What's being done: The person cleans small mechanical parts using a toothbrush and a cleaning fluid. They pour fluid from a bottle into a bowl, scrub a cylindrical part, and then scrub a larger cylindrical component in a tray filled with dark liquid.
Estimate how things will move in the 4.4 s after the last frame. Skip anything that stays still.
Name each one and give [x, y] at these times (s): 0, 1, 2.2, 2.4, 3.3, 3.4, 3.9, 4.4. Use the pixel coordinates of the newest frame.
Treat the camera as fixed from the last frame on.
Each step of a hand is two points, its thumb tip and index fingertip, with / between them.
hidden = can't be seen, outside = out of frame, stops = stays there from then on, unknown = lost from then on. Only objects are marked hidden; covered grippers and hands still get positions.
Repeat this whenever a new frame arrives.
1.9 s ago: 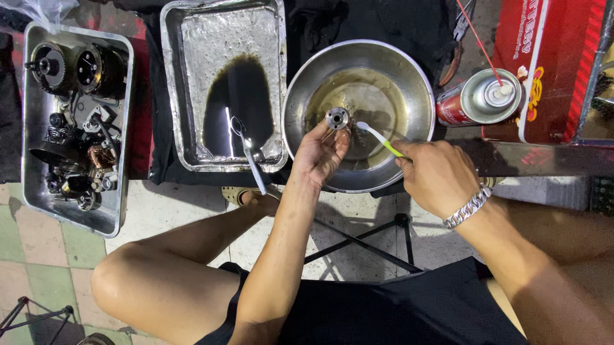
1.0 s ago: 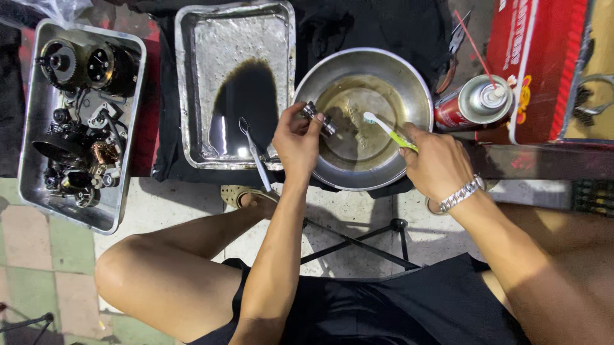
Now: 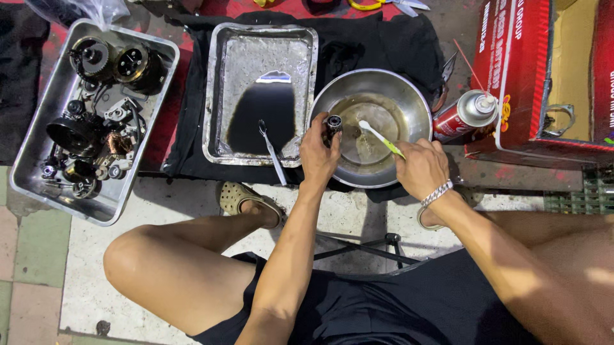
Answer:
small cylindrical metal camshaft: [333, 126] [338, 141] [336, 149] [338, 150] [345, 148] stops
green and white toothbrush: [382, 139] [358, 124] stops
black plastic bottle: hidden outside [402, 84] [400, 117] [407, 127] [402, 121] [407, 117] [405, 113]
black bottle cap: hidden hidden [409, 60] [392, 104] [381, 110] [371, 104] [386, 104] [379, 99]
left hand: [339, 133]/[326, 112] [342, 137]/[330, 119] [344, 154]/[336, 130] [349, 142]/[333, 119] [394, 112]/[362, 102] [380, 97]/[347, 111] [363, 128]/[358, 102] [386, 110]/[357, 97]
right hand: [396, 156]/[396, 149] [410, 63]/[430, 40] [387, 105]/[406, 62] [390, 140]/[404, 93] [390, 148]/[399, 107] [390, 142]/[403, 101] stops

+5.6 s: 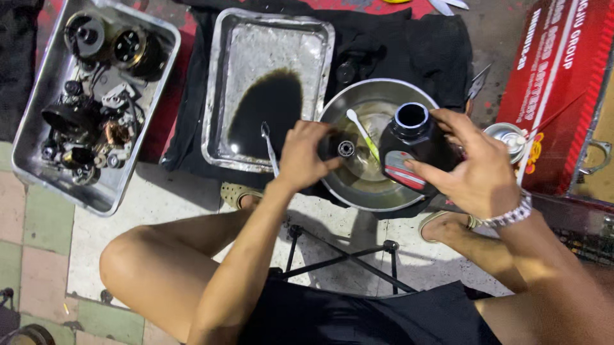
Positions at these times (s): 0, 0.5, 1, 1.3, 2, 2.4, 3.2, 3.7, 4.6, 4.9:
small cylindrical metal camshaft: [345, 149] [359, 149] [375, 149] [379, 151] [384, 154] [383, 154] [354, 126] [361, 134] [366, 139] [366, 138]
black plastic bottle: [415, 149] [413, 171] [410, 175] [406, 173] [407, 172] [405, 171] [403, 172] [391, 160] [376, 151] [375, 150]
left hand: [339, 163]/[334, 129] [356, 161]/[351, 137] [366, 162]/[363, 135] [370, 165]/[366, 139] [374, 166]/[370, 141] [375, 168]/[370, 141] [342, 123]/[355, 115] [344, 130]/[356, 125] [353, 133]/[359, 131] [353, 132]/[359, 130]
right hand: [408, 165]/[433, 112] [405, 188]/[418, 140] [407, 193]/[416, 147] [404, 194]/[411, 146] [408, 195]/[412, 149] [405, 193]/[411, 146] [394, 182]/[409, 135] [384, 176]/[393, 130] [374, 170]/[381, 127] [375, 168]/[379, 124]

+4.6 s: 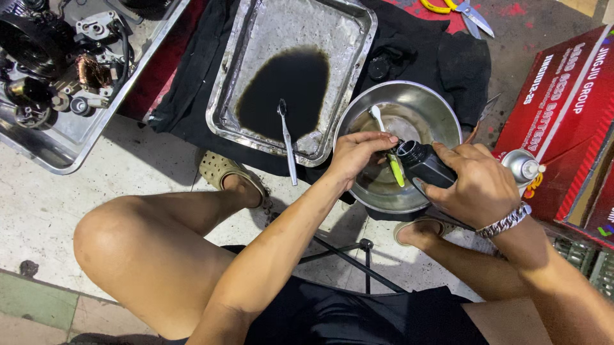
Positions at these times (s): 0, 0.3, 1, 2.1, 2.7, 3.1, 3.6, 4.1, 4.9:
small cylindrical metal camshaft: [392, 148] [392, 147] [385, 144] [390, 140] [381, 156] [391, 164] [391, 159] [381, 167] [410, 158]
black plastic bottle: [428, 168] [429, 167] [476, 162] [575, 174] [565, 172] [580, 86] [527, 70] [524, 98] [524, 98]
left hand: [393, 141]/[393, 138] [391, 140]/[393, 138] [390, 142]/[386, 135] [391, 160]/[390, 119] [379, 170]/[384, 132] [385, 179]/[400, 145] [386, 176]/[398, 135] [377, 187]/[384, 153] [405, 180]/[416, 135]
right hand: [421, 185]/[437, 145] [424, 184]/[439, 142] [453, 166]/[488, 122] [475, 165]/[518, 130] [465, 160]/[505, 127] [484, 74]/[542, 51] [445, 65]/[494, 39] [445, 86]/[502, 59] [415, 165]/[414, 157]

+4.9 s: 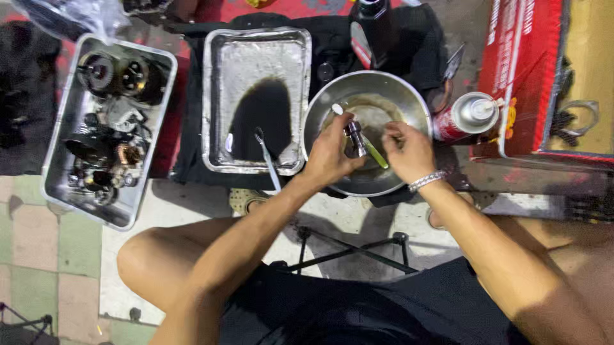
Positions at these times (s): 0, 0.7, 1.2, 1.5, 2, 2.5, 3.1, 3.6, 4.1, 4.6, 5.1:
small cylindrical metal camshaft: [355, 138] [344, 143] [351, 143] [359, 121] [357, 124] [344, 130] [334, 135] [334, 131] [341, 138] stops
left hand: [362, 159]/[348, 117] [346, 144]/[329, 133] [348, 168]/[351, 124] [337, 160]/[337, 113] [336, 156]/[334, 127] [342, 151]/[334, 132] [334, 141]/[336, 139] [338, 147]/[333, 137] [336, 149]/[334, 132] [335, 150]/[336, 132] [334, 134]/[340, 142]
right hand: [378, 143]/[378, 136] [376, 136]/[377, 127] [355, 147]/[353, 138] [357, 134]/[357, 120] [355, 138]/[356, 118] [344, 145]/[345, 127] [352, 139]/[348, 127] [350, 145]/[348, 130] [349, 145]/[348, 130] [350, 146]/[347, 131] [358, 140]/[356, 136]

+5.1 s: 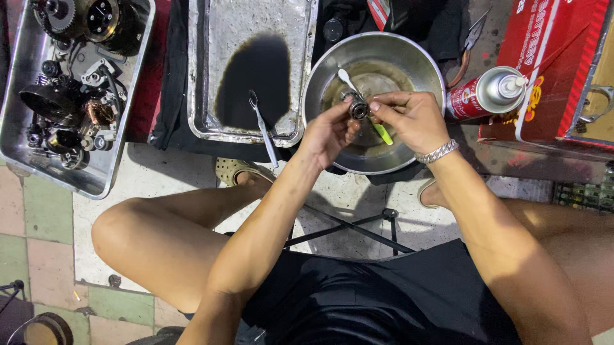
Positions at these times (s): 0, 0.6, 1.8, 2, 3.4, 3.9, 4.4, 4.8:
small cylindrical metal camshaft: [358, 108] [358, 112] [330, 108] [331, 118] outside hidden hidden hidden
green and white toothbrush: [368, 110] [368, 110] [397, 91] [430, 92] [482, 91] [418, 90] [387, 94] [370, 94]
left hand: [347, 100]/[353, 110] [346, 102]/[357, 118] [332, 105]/[329, 114] [341, 114]/[330, 123] outside [361, 114]/[368, 96] [345, 128]/[344, 108] [339, 146]/[341, 136]
right hand: [374, 109]/[372, 104] [371, 112]/[370, 103] [370, 139]/[372, 134] [380, 156]/[378, 148] [410, 151]/[404, 146] [420, 146]/[418, 139] [407, 128]/[413, 115] [391, 128]/[399, 118]

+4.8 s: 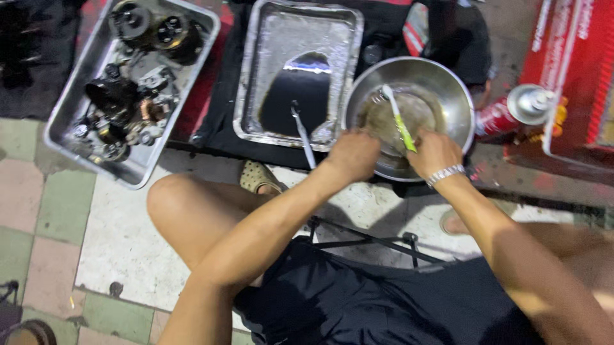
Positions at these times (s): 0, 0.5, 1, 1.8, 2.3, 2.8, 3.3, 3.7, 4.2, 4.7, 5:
large dark cup-shaped flywheel: [111, 96] [111, 96] [111, 96] [111, 96] [111, 96] [111, 96] [150, 102] [132, 104] [264, 98] [308, 110] [310, 115]
pale blue toothbrush: [304, 136] [304, 136] [304, 136] [304, 136] [304, 136] [304, 136] [304, 136] [304, 136] [304, 136] [340, 148] [346, 144]
left hand: [366, 160]/[368, 152] [350, 152]/[352, 143] [313, 152]/[308, 138] [205, 174]/[201, 168] [197, 169]/[194, 166] [189, 131]/[138, 116] [183, 112]/[145, 102] [134, 96]/[149, 101] [289, 93]/[276, 91] [322, 137]/[306, 84] [323, 139]/[309, 83]
right hand: [410, 152]/[418, 144] [370, 152]/[373, 143] [323, 153]/[325, 145] [223, 162]/[226, 158] [223, 166]/[226, 164] [221, 166]/[224, 164] [226, 166]/[229, 162] [272, 166]/[274, 161] [351, 162]/[355, 153] [340, 169]/[356, 163] [348, 174]/[361, 156]

